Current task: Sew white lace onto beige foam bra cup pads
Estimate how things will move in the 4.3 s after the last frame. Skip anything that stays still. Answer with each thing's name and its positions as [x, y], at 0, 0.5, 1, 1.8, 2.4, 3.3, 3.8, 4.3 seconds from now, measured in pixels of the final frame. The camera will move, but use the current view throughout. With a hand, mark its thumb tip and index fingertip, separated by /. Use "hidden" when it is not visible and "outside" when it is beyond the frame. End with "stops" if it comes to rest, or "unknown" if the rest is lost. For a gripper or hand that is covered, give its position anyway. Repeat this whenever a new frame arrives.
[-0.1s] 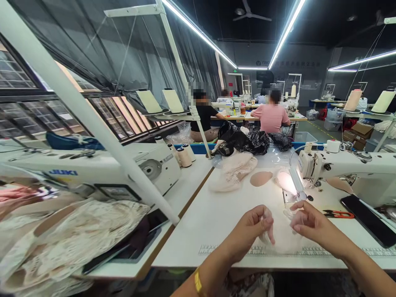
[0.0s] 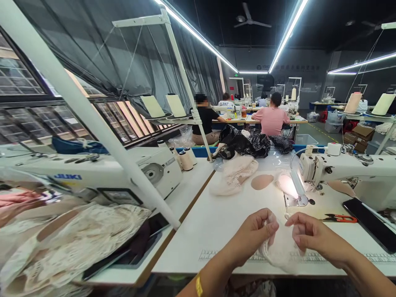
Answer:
white lace cup piece: [283, 243] [272, 238] [271, 235] [269, 239] [271, 241] [272, 242] [283, 211] [290, 209]
beige foam bra cup pad: hidden hidden hidden hidden hidden [270, 233] [282, 213] [290, 209]
left hand: [281, 221]/[272, 230] [246, 186]/[247, 182] [243, 180]/[241, 180] [247, 183]/[242, 187] unknown
right hand: [293, 240]/[289, 229] [283, 212]/[286, 216] [282, 212]/[286, 219] [284, 216]/[286, 219] [283, 215]/[286, 218] [287, 212]/[289, 217] [296, 210]/[290, 215] [306, 209]/[295, 213]

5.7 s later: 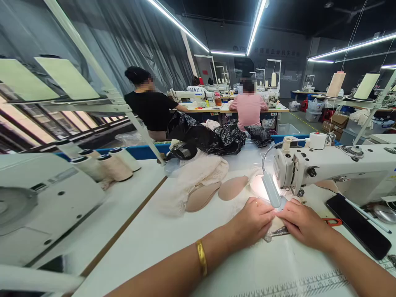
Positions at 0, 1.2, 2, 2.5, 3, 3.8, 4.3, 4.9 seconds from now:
white lace cup piece: [275, 219] [275, 211] [264, 252] [250, 262] [268, 278] [270, 272] [273, 265] [272, 251]
beige foam bra cup pad: [275, 218] [274, 207] [264, 245] [259, 266] [279, 285] [277, 272] [279, 266] [276, 255]
left hand: [271, 220]/[277, 219] [268, 206]/[266, 211] [255, 234]/[263, 234] [263, 296]/[279, 278] [264, 268]/[266, 242] [265, 249]/[271, 244] [272, 243]/[274, 237] [273, 230]/[277, 232]
right hand: [286, 219]/[277, 222] [289, 212]/[282, 213] [303, 239]/[298, 229] [282, 283]/[280, 255] [287, 280]/[292, 242] [292, 269]/[295, 237] [292, 267]/[297, 233] [282, 285]/[295, 225]

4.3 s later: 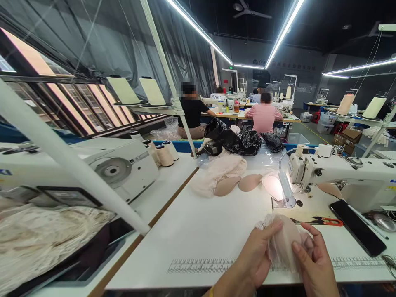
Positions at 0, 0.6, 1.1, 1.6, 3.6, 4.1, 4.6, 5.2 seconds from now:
white lace cup piece: [282, 239] [280, 229] [281, 239] [283, 237] [286, 219] [290, 216] [291, 215] [284, 211]
beige foam bra cup pad: [286, 240] [284, 233] [288, 228] [284, 218] [286, 211] [288, 210] [289, 209] [284, 211]
left hand: [283, 219]/[283, 220] [284, 209]/[286, 215] [265, 231]/[276, 244] [264, 221]/[277, 232] [276, 211]/[275, 215] unknown
right hand: [296, 241]/[301, 223] [288, 252]/[300, 218] [290, 213]/[288, 221] unknown

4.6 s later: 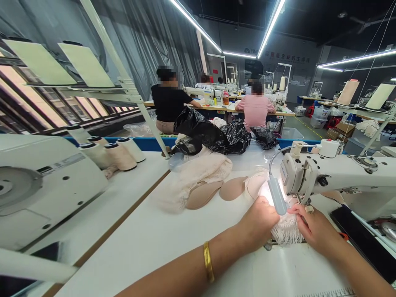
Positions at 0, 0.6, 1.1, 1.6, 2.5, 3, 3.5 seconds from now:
white lace cup piece: [286, 229] [278, 226] [284, 226] [283, 225] [283, 220] [284, 224] [281, 220]
beige foam bra cup pad: [284, 220] [278, 226] [284, 228] [283, 226] [283, 220] [284, 224] [281, 220]
right hand: [299, 216]/[289, 212] [292, 226]/[281, 227] [298, 222]/[282, 218] [295, 219]/[279, 208] [299, 211]/[293, 207] [297, 224]/[291, 232] [296, 223]/[283, 224]

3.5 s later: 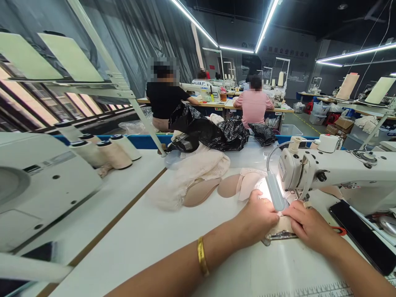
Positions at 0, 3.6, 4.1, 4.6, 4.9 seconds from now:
bunch of white lace pieces: [189, 175] hidden outside [93, 229] [118, 249]
white lace cup piece: hidden hidden [226, 244] [216, 272] outside

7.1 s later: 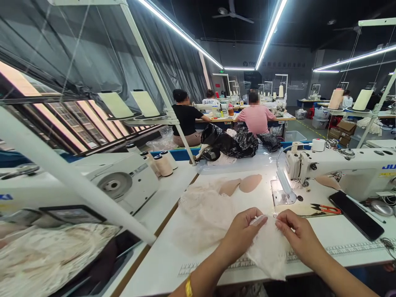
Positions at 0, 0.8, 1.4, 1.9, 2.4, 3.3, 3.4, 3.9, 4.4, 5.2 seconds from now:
white lace cup piece: [269, 246] [270, 222] [286, 230] [283, 235] [268, 200] [263, 201] [263, 201] [263, 199] [263, 199] [267, 194]
beige foam bra cup pad: hidden hidden [272, 234] [272, 243] [267, 195] [284, 209] [285, 209] [285, 207] [285, 207] [284, 203]
left hand: [271, 216]/[261, 228] [251, 186]/[252, 188] [262, 233]/[266, 229] [288, 235]/[287, 202] [251, 195]/[256, 190] [273, 209]/[274, 215] [273, 209]/[274, 214] [282, 206]/[278, 215] [285, 206]/[281, 214] [286, 199]/[283, 203]
right hand: [276, 221]/[276, 227] [281, 203]/[283, 213] [288, 199]/[286, 212] [283, 221]/[285, 226] [289, 204]/[285, 208] [294, 207]/[291, 216] [295, 206]/[291, 214] [294, 206]/[292, 214] [293, 207]/[290, 212] [294, 205]/[290, 209]

